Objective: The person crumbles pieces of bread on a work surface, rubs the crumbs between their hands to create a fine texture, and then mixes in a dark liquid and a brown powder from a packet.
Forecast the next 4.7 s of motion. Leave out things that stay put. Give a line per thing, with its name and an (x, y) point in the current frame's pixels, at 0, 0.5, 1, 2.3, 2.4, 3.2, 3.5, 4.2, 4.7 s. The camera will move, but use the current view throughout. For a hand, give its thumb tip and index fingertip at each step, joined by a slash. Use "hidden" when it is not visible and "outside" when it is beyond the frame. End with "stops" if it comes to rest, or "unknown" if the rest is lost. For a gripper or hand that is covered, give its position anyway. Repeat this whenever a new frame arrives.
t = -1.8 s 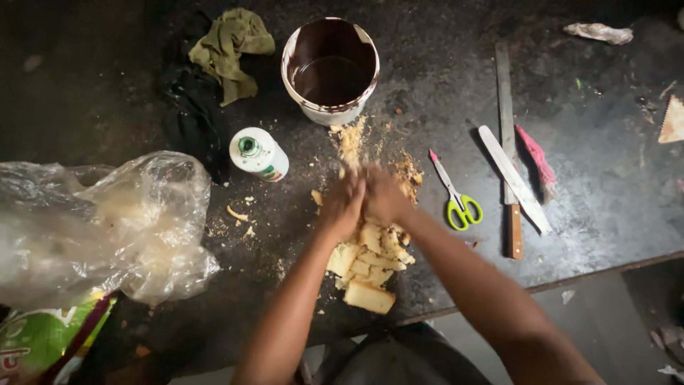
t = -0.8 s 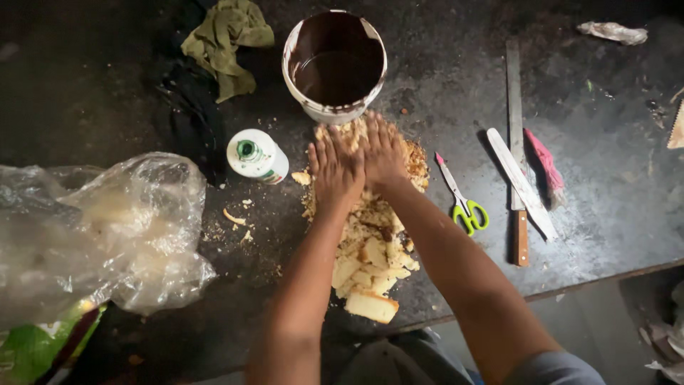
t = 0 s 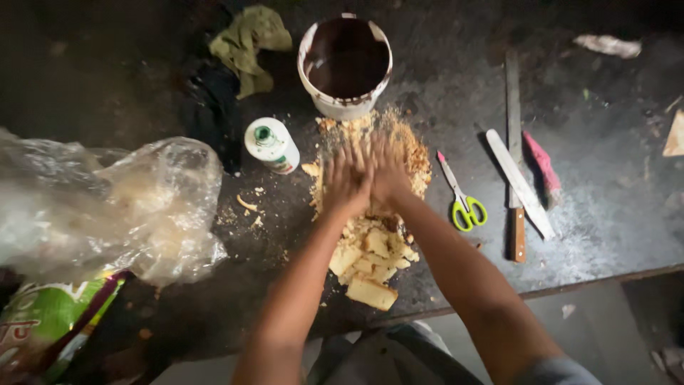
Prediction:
pile of bread pieces and crumbs: (369, 225) (367, 213) (367, 211) (379, 216) (381, 216) (379, 193) (375, 194) (375, 199) (377, 190)
white bucket of dark liquid: (344, 66) (344, 66) (349, 32) stops
left hand: (374, 169)/(357, 144) (345, 140)/(346, 128) (347, 106)/(344, 96) (348, 223)/(345, 200) (335, 209)/(338, 186) (330, 202)/(347, 181) (325, 195)/(348, 183) (335, 197)/(355, 183) (339, 197)/(363, 185)
right hand: (354, 171)/(361, 138) (407, 174)/(404, 154) (368, 115)/(378, 89) (362, 221)/(359, 196) (350, 223)/(352, 191) (327, 192)/(338, 167) (312, 225)/(321, 198) (338, 218)/(338, 186) (346, 229)/(343, 194)

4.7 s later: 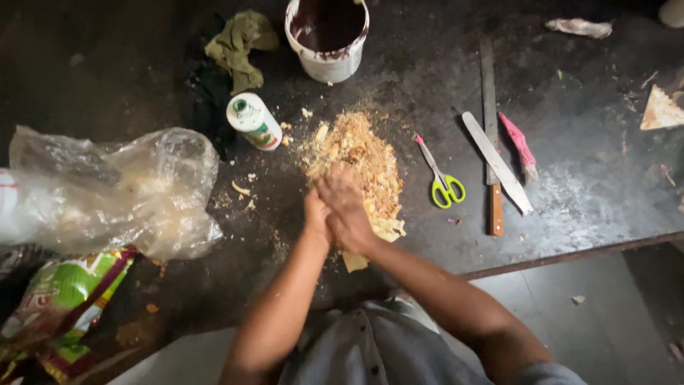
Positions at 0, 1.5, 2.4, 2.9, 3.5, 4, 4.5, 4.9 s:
pile of bread pieces and crumbs: (358, 171) (352, 175) (357, 169) (354, 190) (354, 177) (355, 174) (348, 172) (357, 169)
green-handled scissors: (440, 179) (440, 179) (440, 179) (428, 163) (449, 107) stops
left hand: (324, 181)/(347, 169) (321, 185)/(341, 175) (327, 187)/(344, 180) (328, 211)/(311, 194) (330, 231)/(317, 213) (335, 218)/(322, 205) (292, 201)/(309, 183) (298, 198)/(317, 179)
right hand: (328, 207)/(324, 175) (321, 193)/(318, 161) (336, 200)/(325, 171) (416, 189)/(432, 162) (365, 258)/(363, 238) (377, 177)/(370, 164) (286, 207)/(287, 181) (298, 204)/(300, 178)

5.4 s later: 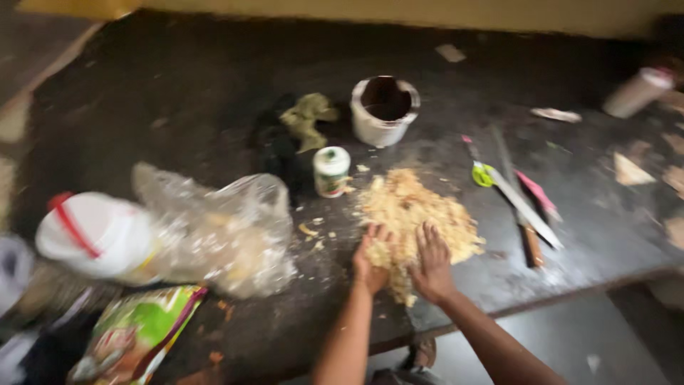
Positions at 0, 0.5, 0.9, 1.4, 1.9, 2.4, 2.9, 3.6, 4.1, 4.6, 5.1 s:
pile of bread pieces and crumbs: (411, 222) (410, 215) (403, 217) (398, 225) (402, 224) (412, 245) (412, 247) (416, 247) (415, 245) (409, 238) (410, 251)
left hand: (364, 237)/(375, 221) (419, 231)/(398, 213) (403, 253)/(391, 229) (380, 200)/(352, 182) (391, 171)/(368, 158) (412, 193)/(397, 178) (417, 205)/(404, 191) (416, 205)/(403, 189) (414, 182)/(396, 169) (399, 165)/(384, 150) (408, 223)/(405, 217)
right hand: (406, 263)/(420, 229) (676, 298)/outside (433, 304)/(448, 266) (420, 197)/(431, 180) (423, 175)/(422, 163) (408, 197)/(411, 176) (411, 206)/(408, 191) (412, 209)/(409, 192) (405, 189)/(401, 176) (398, 173)/(396, 157) (411, 218)/(409, 211)

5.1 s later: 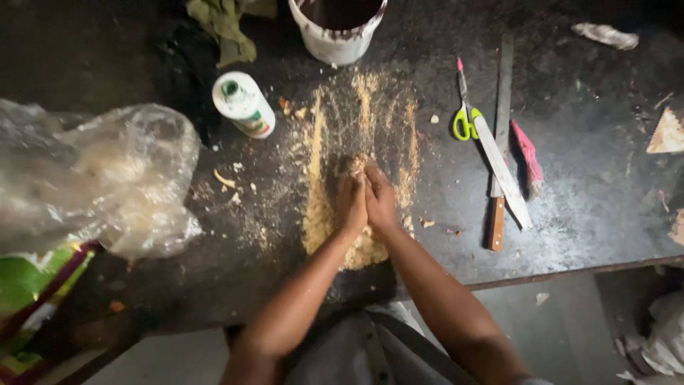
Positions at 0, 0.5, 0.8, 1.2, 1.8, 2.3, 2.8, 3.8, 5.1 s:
pile of bread pieces and crumbs: (355, 214) (358, 192) (355, 194) (361, 197) (361, 199) (358, 204) (358, 205) (354, 220) (331, 258)
left hand: (359, 180)/(361, 168) (335, 165)/(357, 158) (337, 166)/(364, 162) (347, 173)/(367, 166) (344, 174)/(358, 159) (338, 179)/(362, 176) (344, 182)/(367, 167) (303, 176)/(327, 183) (246, 288)/(235, 276)
right hand: (362, 176)/(364, 164) (336, 176)/(332, 155) (341, 181)/(335, 159) (355, 182)/(351, 156) (350, 195)/(346, 164) (350, 192)/(355, 159) (352, 198)/(356, 163) (302, 232)/(300, 193) (285, 298)/(266, 271)

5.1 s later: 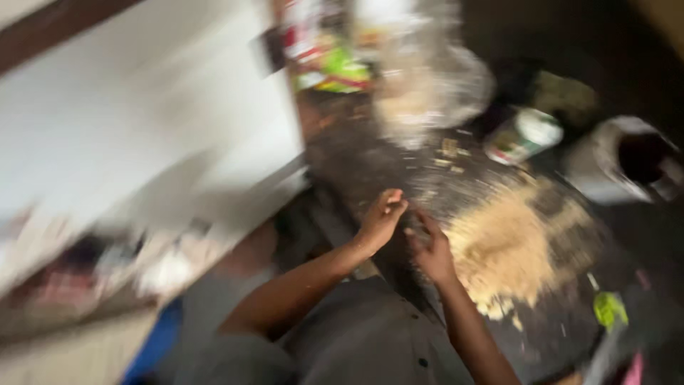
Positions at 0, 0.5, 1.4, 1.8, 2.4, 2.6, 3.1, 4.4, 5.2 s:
white cabinet door: (139, 123) (139, 123) (189, 122) (343, 153) (328, 167) (335, 169) (292, 182) (204, 155) (204, 155)
red and brown powder packet: hidden (56, 285) (56, 285) (56, 285) (56, 285) (56, 285) (56, 285) (59, 299) (298, 290)
left hand: (406, 201)/(400, 190) (213, 309)/(207, 305) (211, 207)/(180, 195) (232, 303)/(237, 294) (264, 321)/(262, 303) (241, 334)/(238, 318) (167, 323)/(154, 318) (71, 294)/(66, 295) (299, 319)/(298, 313)
right hand: (410, 234)/(419, 210) (330, 267)/(323, 252) (279, 288)/(279, 270) (344, 235)/(371, 217) (358, 255)/(367, 227) (354, 252)/(352, 232) (291, 260)/(325, 227) (167, 284)/(172, 251) (316, 307)/(302, 316)

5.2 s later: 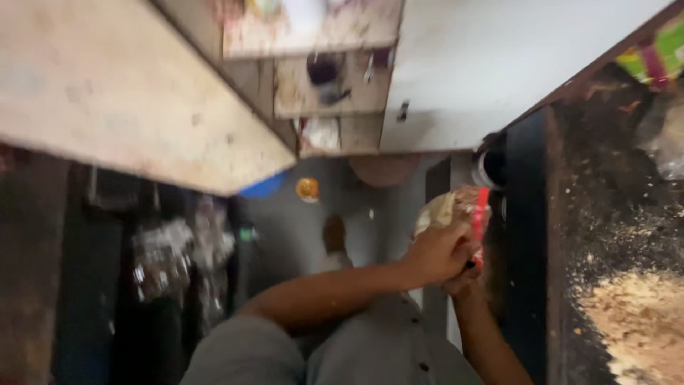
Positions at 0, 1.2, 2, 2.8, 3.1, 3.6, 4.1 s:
red and brown powder packet: (457, 222) (297, 282) (297, 276) (246, 198) (251, 189) (276, 182) outside
small orange bottle: (308, 190) (273, 256) (277, 211) hidden hidden hidden hidden
left hand: (473, 244)/(467, 239) (312, 289)/(313, 292) (313, 295)/(310, 286) (264, 202)/(264, 204) (265, 192)/(266, 192) (310, 191)/(308, 189) outside
right hand: (437, 249)/(417, 247) (320, 264)/(315, 251) (333, 211)/(338, 196) (251, 130)/(250, 112) (262, 148)/(264, 130) (308, 220)/(313, 214) outside/(569, 349)

